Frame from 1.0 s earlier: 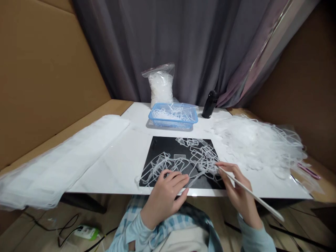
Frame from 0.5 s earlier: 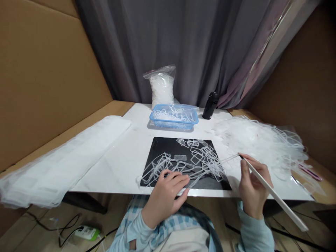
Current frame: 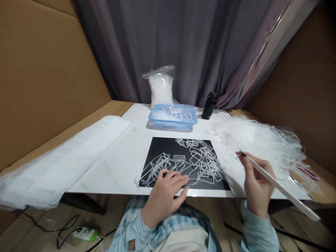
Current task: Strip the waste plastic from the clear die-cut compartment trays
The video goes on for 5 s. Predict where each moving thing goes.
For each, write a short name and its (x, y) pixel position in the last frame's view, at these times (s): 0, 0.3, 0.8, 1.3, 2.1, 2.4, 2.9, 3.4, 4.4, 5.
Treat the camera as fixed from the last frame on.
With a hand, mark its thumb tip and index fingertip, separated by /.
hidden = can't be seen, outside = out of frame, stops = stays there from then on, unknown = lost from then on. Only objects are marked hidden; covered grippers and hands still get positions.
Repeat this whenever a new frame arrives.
white craft knife: (276, 184) (239, 177) (241, 179) (242, 180) (237, 181) (244, 177) (245, 174) (253, 141) (226, 132) (226, 132)
white plastic lattice: (164, 171) (161, 171) (170, 155) (170, 103) (213, 87) (281, 53) hidden hidden hidden hidden
clear rectangular plastic cutout: hidden hidden hidden hidden hidden hidden hidden hidden (198, 154) (182, 154)
left hand: (187, 187)/(192, 183) (195, 185)/(193, 184) (192, 108)/(187, 110) (195, 7)/(189, 23) (271, 6)/(269, 10) outside (225, 123)/(228, 124) (210, 174)/(210, 170) (213, 169)/(208, 171) (193, 144)/(191, 146)
right hand: (245, 159)/(246, 159) (215, 170)/(212, 171) (217, 173)/(214, 173) (219, 174)/(215, 175) (217, 175)/(211, 177) (221, 168)/(220, 170) (223, 164)/(225, 170) (228, 140)/(231, 144) (212, 130)/(214, 133) (211, 131)/(214, 134)

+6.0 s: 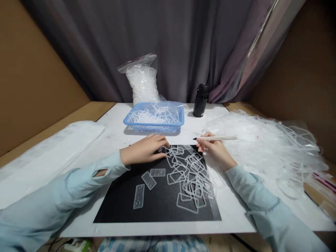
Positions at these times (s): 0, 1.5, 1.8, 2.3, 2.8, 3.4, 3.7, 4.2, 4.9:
large bunch of white rectangular plastic frames: (190, 181) (190, 181) (190, 181) (190, 181) (188, 192) (181, 203) (177, 195) (161, 107) (156, 114)
left hand: (168, 154)/(168, 151) (173, 165)/(171, 165) (183, 165)/(185, 163) (182, 164)/(180, 164) (188, 193)/(193, 186) (178, 199)/(180, 201) (171, 190)/(178, 194) (156, 107)/(157, 106) (145, 100)/(146, 96)

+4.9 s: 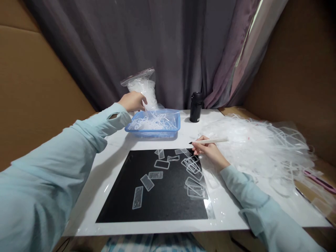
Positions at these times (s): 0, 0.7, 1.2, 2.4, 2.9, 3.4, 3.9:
small bunch of white rectangular plastic frames: (193, 175) (194, 175) (192, 176) (191, 190) (191, 186) (191, 194) (189, 193)
left hand: (144, 110)/(145, 106) (189, 169)/(191, 166) (186, 170)/(189, 163) (183, 193)/(189, 186) (185, 184)/(191, 179) (185, 192)/(192, 191) (183, 184)/(186, 186)

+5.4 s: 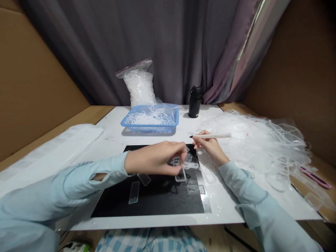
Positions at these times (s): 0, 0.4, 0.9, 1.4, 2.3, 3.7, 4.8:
white craft knife: (210, 137) (210, 136) (209, 137) (210, 137) (210, 136) (240, 121) (233, 120)
small bunch of white rectangular plastic frames: (183, 167) (148, 115) hidden hidden hidden hidden hidden
clear rectangular plastic cutout: (134, 193) (134, 193) (134, 193) (134, 193) (175, 169) hidden hidden
clear rectangular plastic cutout: (144, 178) (144, 178) (144, 178) (144, 178) (178, 163) hidden hidden
clear rectangular plastic cutout: hidden (152, 171) (152, 171) (152, 171) (184, 157) hidden hidden
left hand: (180, 169)/(182, 164) (148, 98)/(144, 93) (157, 161)/(156, 159) (139, 111)/(140, 95) (184, 182)/(190, 153) unknown
right hand: (192, 136)/(197, 139) (191, 137)/(197, 140) (191, 137)/(196, 140) (191, 137)/(197, 140) (191, 135)/(195, 138) (236, 117)/(238, 124) (232, 117)/(233, 123)

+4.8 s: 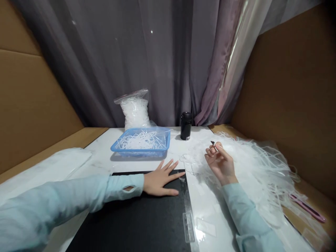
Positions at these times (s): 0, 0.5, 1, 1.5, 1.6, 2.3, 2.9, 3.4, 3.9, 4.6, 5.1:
white craft knife: (217, 148) (220, 147) (218, 149) (216, 150) (216, 150) (221, 157) (183, 180) (159, 172) stops
translucent die-cut plastic sheet: (45, 170) (45, 170) (45, 170) (45, 170) (45, 170) (45, 170) (45, 170) (45, 170) (45, 170) (45, 170) outside
right hand: (215, 146)/(218, 150) (219, 143)/(221, 149) (217, 146)/(220, 151) (213, 146)/(217, 151) (213, 146)/(217, 151) (203, 151)/(207, 155) (185, 171)/(179, 172) (175, 164)/(172, 165) (121, 187)/(117, 189) outside outside

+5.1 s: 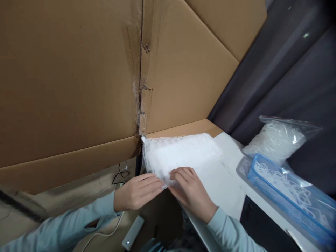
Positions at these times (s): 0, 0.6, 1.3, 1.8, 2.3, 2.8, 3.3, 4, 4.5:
translucent die-cut plastic sheet: (180, 156) (183, 154) (208, 125) (278, 179) (295, 204) (304, 190) (316, 176) outside outside
limp translucent plastic sheet: hidden hidden (181, 203) outside hidden hidden hidden hidden hidden
left hand: (155, 193)/(165, 192) (174, 144)/(178, 144) unknown
right hand: (171, 185)/(168, 183) (185, 161)/(185, 158) (259, 161)/(252, 155) unknown

